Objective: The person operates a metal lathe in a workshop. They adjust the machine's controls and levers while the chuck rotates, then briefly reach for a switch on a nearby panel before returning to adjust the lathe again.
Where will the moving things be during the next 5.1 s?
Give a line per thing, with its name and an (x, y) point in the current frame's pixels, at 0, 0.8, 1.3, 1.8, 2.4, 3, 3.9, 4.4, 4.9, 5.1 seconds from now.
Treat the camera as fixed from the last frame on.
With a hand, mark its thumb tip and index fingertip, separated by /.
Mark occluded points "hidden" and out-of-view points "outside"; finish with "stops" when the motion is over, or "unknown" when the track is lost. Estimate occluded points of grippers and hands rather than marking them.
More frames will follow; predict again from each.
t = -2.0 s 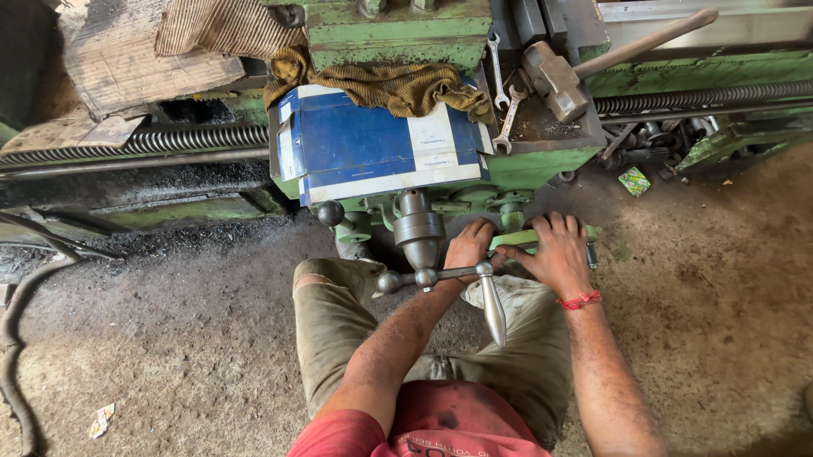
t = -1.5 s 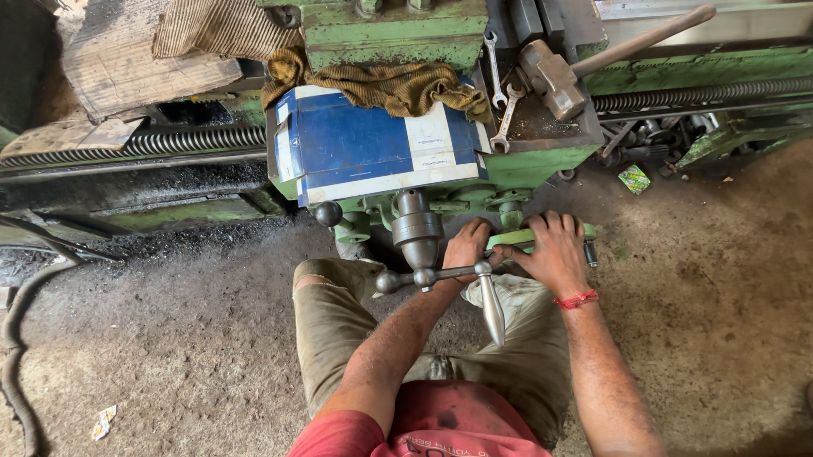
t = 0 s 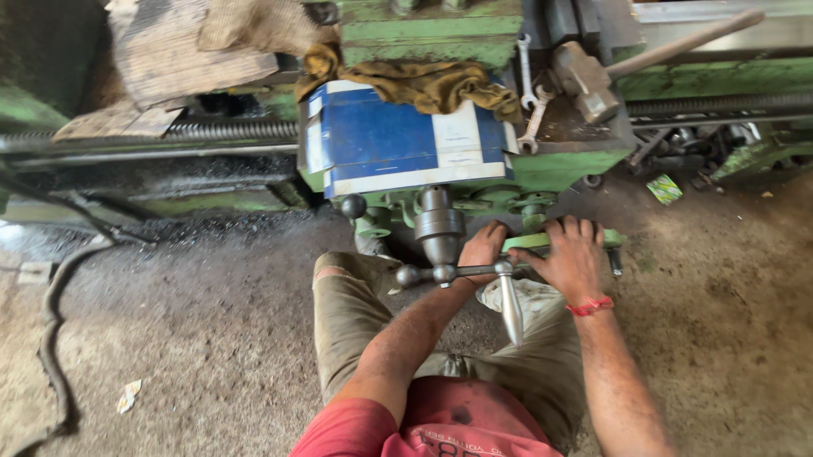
left hand: (516, 256)/(505, 235) (507, 260)/(498, 236) (507, 260)/(498, 237) (509, 258)/(499, 238) (509, 257)/(499, 236) (506, 257)/(496, 238) (497, 253)/(483, 237) (497, 252)/(486, 230) (506, 259)/(484, 235) (508, 260)/(482, 237)
right hand: (511, 255)/(545, 227) (500, 258)/(534, 227) (500, 259)/(534, 229) (502, 256)/(537, 229) (501, 257)/(538, 229) (498, 258)/(532, 234) (498, 257)/(530, 233) (494, 260)/(524, 239) (541, 259)/(569, 228) (535, 258)/(569, 230)

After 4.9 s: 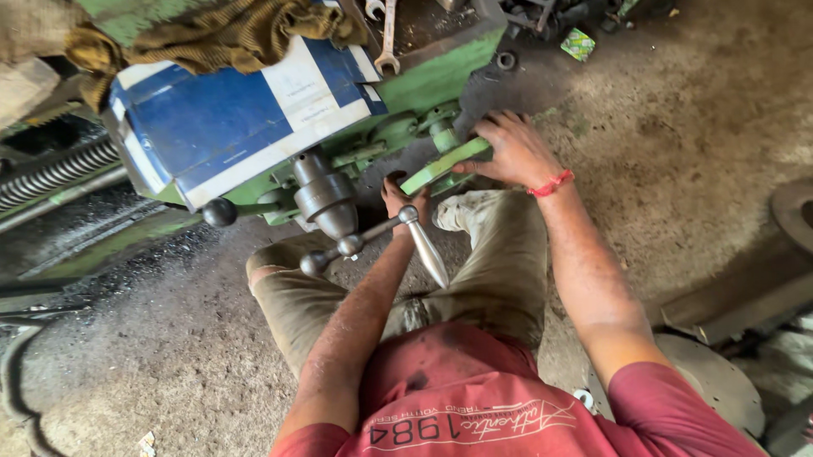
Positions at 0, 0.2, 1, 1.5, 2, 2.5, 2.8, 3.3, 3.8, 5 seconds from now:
left hand: (429, 182)/(400, 166) (431, 182)/(399, 169) (434, 179)/(408, 175) (435, 179)/(409, 173) (435, 180)/(411, 174) (432, 184)/(409, 172) (431, 185)/(410, 172) (435, 181)/(413, 169) (434, 181)/(411, 170) (438, 183)/(432, 162)
right hand: (453, 173)/(472, 129) (447, 174)/(472, 131) (441, 177)/(471, 137) (440, 178)/(469, 136) (441, 179)/(470, 136) (438, 181)/(469, 136) (440, 181)/(471, 139) (445, 178)/(472, 139) (443, 176)/(470, 139) (431, 192)/(456, 152)

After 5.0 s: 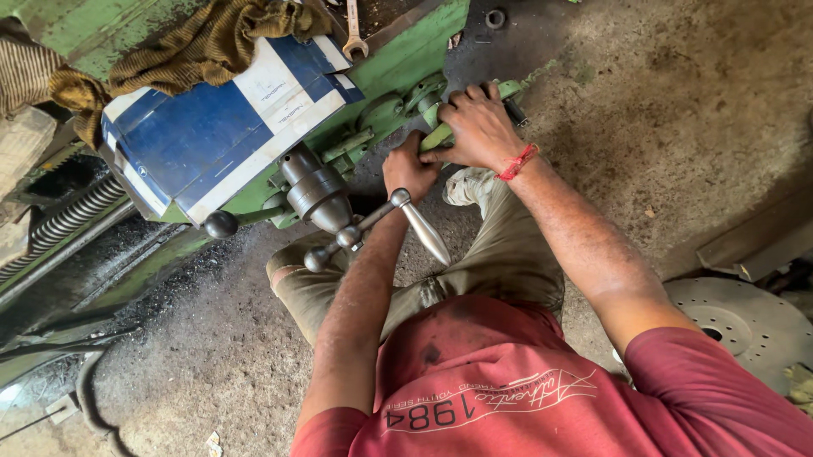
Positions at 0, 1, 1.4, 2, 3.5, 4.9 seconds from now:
left hand: (435, 153)/(426, 133) (446, 148)/(427, 132) (440, 164)/(422, 146) (437, 162)/(419, 148) (433, 171)/(413, 155) (433, 164)/(414, 161)
right hand: (428, 164)/(448, 119) (432, 144)/(447, 94) (427, 169)/(442, 115) (437, 162)/(453, 114) (432, 174)/(451, 121) (429, 169)/(447, 124)

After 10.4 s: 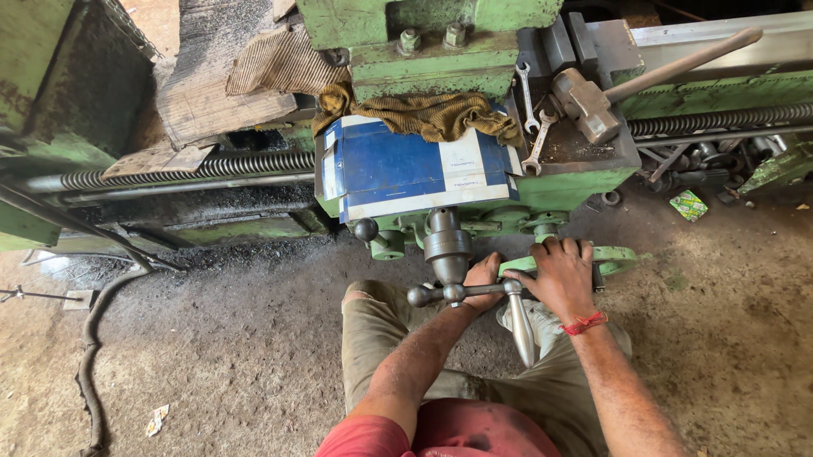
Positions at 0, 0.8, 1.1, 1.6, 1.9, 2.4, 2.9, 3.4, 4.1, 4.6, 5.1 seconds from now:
left hand: (516, 276)/(505, 257) (514, 273)/(505, 257) (509, 279)/(501, 261) (505, 282)/(508, 261) (505, 281)/(502, 255) (509, 278)/(497, 254) (530, 282)/(518, 264) (523, 283)/(514, 264) (527, 282)/(519, 264) stops
right hand: (507, 276)/(538, 255) (505, 274)/(531, 254) (501, 274)/(528, 253) (498, 280)/(512, 251) (502, 278)/(519, 253) (527, 276)/(567, 248) stops

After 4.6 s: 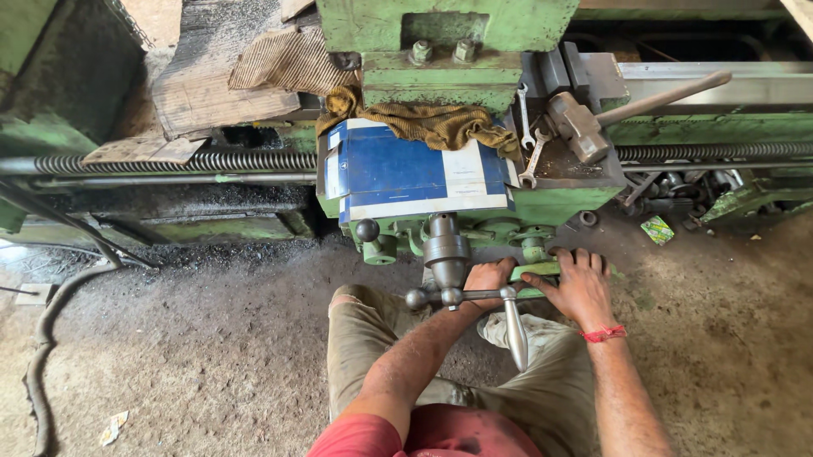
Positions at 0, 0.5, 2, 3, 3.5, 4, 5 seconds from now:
right hand: (524, 280)/(555, 251) (523, 281)/(554, 253) (515, 281)/(549, 251) (510, 281)/(543, 251) (508, 282)/(543, 253) (505, 282)/(540, 254) (502, 282)/(534, 253)

